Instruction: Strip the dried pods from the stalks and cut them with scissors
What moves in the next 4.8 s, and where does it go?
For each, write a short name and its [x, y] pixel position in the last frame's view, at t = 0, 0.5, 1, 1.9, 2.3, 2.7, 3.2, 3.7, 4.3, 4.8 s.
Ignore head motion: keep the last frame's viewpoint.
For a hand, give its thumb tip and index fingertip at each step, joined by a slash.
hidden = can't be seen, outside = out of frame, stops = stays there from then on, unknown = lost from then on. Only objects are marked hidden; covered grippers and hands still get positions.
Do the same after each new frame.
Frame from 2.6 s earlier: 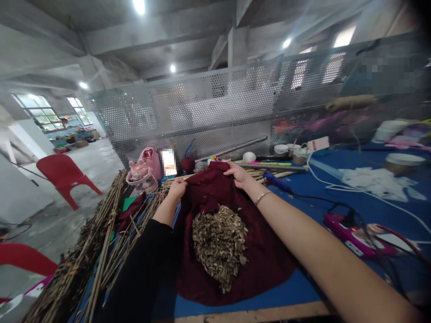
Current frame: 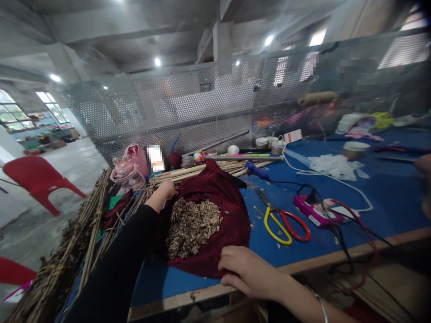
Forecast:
maroon cloth with dried pods: [204, 222] [204, 229] [203, 234] [207, 230] [205, 231] [205, 216] stops
right hand: [222, 278]/[222, 278] [191, 319]/[198, 308] [205, 182]/[208, 178] [233, 168]/[236, 171] [206, 181]/[209, 179] [214, 166]/[216, 163] [204, 188]/[205, 185] [201, 172]/[203, 172] [200, 169]/[201, 165] unknown

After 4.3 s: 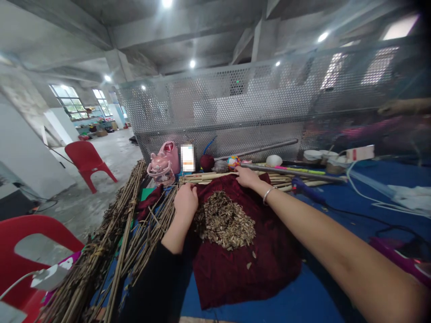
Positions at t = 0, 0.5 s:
left hand: [196, 190]/[193, 189] [184, 203]/[178, 204]

